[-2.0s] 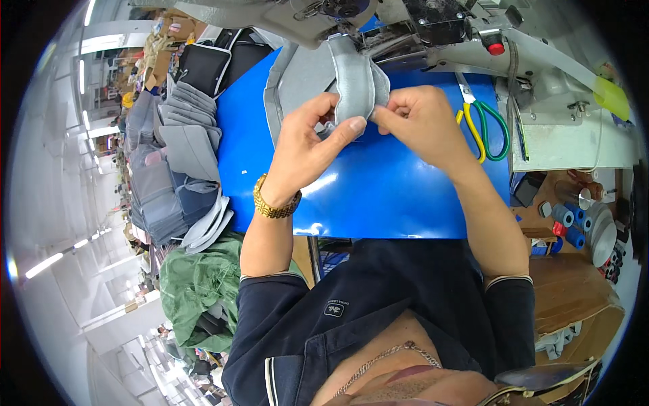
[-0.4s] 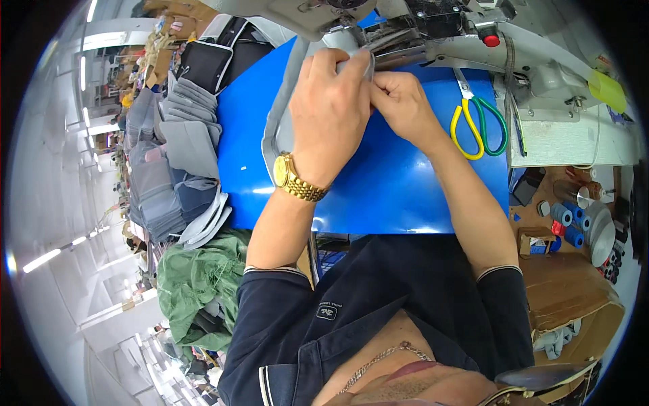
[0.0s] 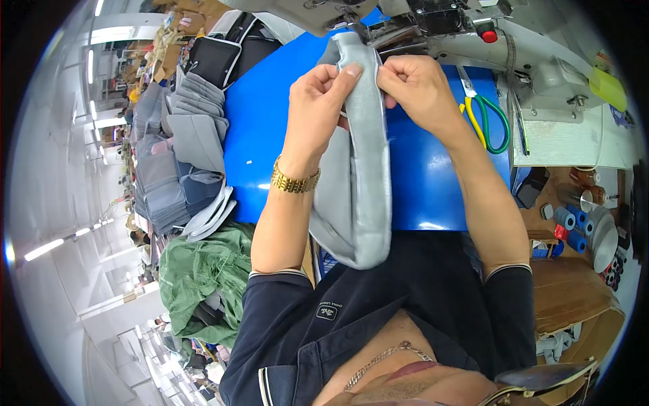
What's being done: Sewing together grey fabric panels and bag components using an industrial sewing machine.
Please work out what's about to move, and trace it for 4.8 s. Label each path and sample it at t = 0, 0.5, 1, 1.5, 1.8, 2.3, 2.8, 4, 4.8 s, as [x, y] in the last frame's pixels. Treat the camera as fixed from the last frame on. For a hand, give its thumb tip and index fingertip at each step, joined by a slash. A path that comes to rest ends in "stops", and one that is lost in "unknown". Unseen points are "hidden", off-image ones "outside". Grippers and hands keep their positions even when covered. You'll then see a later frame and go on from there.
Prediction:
grey fabric bag shell with side gusset: [352, 157] [369, 159] [371, 154] [369, 149] [373, 134] [366, 134] [361, 110] [350, 71] [345, 78]
left hand: [357, 68]/[355, 84] [363, 63]/[357, 78] [370, 86]/[374, 97] [360, 79]/[360, 96] [357, 58]/[362, 76] [372, 72]/[366, 87] [379, 83]/[371, 93] [392, 43]/[385, 46] [397, 63]/[388, 63]
right hand: [378, 75]/[385, 91] [385, 83]/[392, 101] [393, 127]/[408, 143] [386, 107]/[400, 124] [450, 81]/[445, 89] [410, 120]/[422, 141] [399, 96]/[408, 114] unknown

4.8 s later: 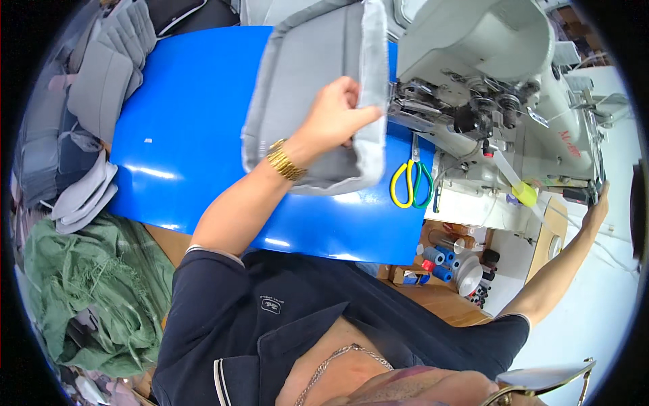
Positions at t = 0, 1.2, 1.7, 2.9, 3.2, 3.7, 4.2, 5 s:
grey fabric bag shell with side gusset: [314, 93] [278, 150] [280, 151] [311, 176] [304, 180] [310, 171] [302, 156] [334, 172]
grey padded fabric panel: [99, 89] [99, 89] [99, 89] [99, 89] [99, 89] [99, 89] [99, 89] [250, 108]
left hand: [378, 109]/[360, 100] [260, 217]/[265, 203] [268, 226]/[275, 216] [233, 160]/[231, 169] [217, 158]/[220, 168] [232, 133]/[226, 95] [148, 102]/[137, 95] [243, 168]/[244, 158]
right hand: [604, 186]/[592, 182] [309, 219]/[304, 209] [300, 225]/[297, 216] [241, 170]/[242, 151] [242, 230]/[240, 218] [244, 189]/[237, 168] [301, 230]/[296, 206] [251, 182]/[258, 148]

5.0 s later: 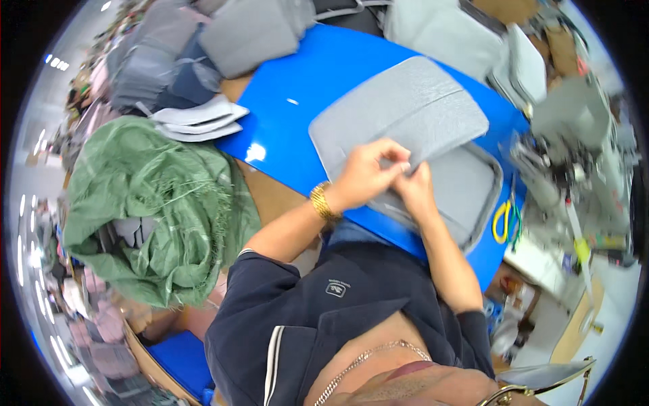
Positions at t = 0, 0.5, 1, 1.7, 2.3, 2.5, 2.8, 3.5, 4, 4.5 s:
grey fabric bag shell with side gusset: [451, 193] [449, 236] [424, 184] [390, 218] [447, 196] [454, 197] [439, 198] [446, 189] [464, 177] [473, 175]
grey padded fabric panel: [401, 117] [403, 124] [510, 193] [424, 189] [445, 153] [449, 158] [452, 161] [453, 134] [472, 136] [479, 146]
left hand: [395, 159]/[398, 151] [356, 128]/[354, 110] [388, 224]/[397, 214] [380, 233]/[390, 229] [434, 174]/[440, 172] [444, 168]/[449, 165] [454, 176]/[455, 167] [462, 140]/[471, 132] [490, 121]/[490, 122] [492, 127]/[498, 122]
right hand: [385, 176]/[397, 151] [473, 173]/[468, 162] [530, 204]/[537, 194] [423, 224]/[425, 221] [475, 206]/[475, 194] [483, 208]/[482, 199] [477, 197]/[482, 195] [491, 197]/[497, 201] [494, 174]/[492, 182] [499, 174]/[496, 182]

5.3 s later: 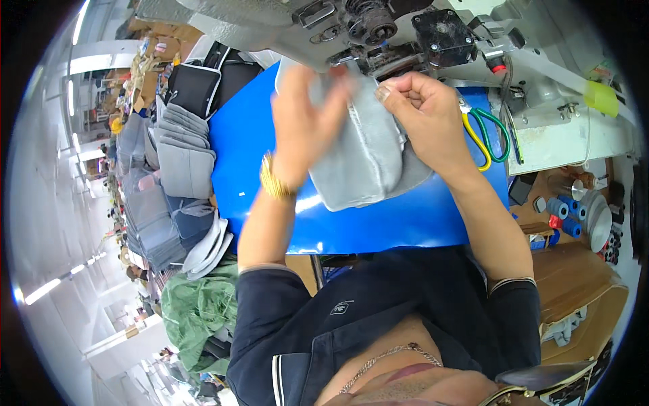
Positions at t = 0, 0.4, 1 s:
grey fabric bag shell with side gusset: [355, 142] [329, 113] [328, 101]
grey padded fabric panel: [409, 162] [395, 167] [393, 160]
left hand: [351, 94]/[340, 60] [368, 161]/[379, 130] [377, 128]/[382, 112]
right hand: [382, 93]/[380, 94] [393, 149]/[386, 123] [385, 125]/[377, 106]

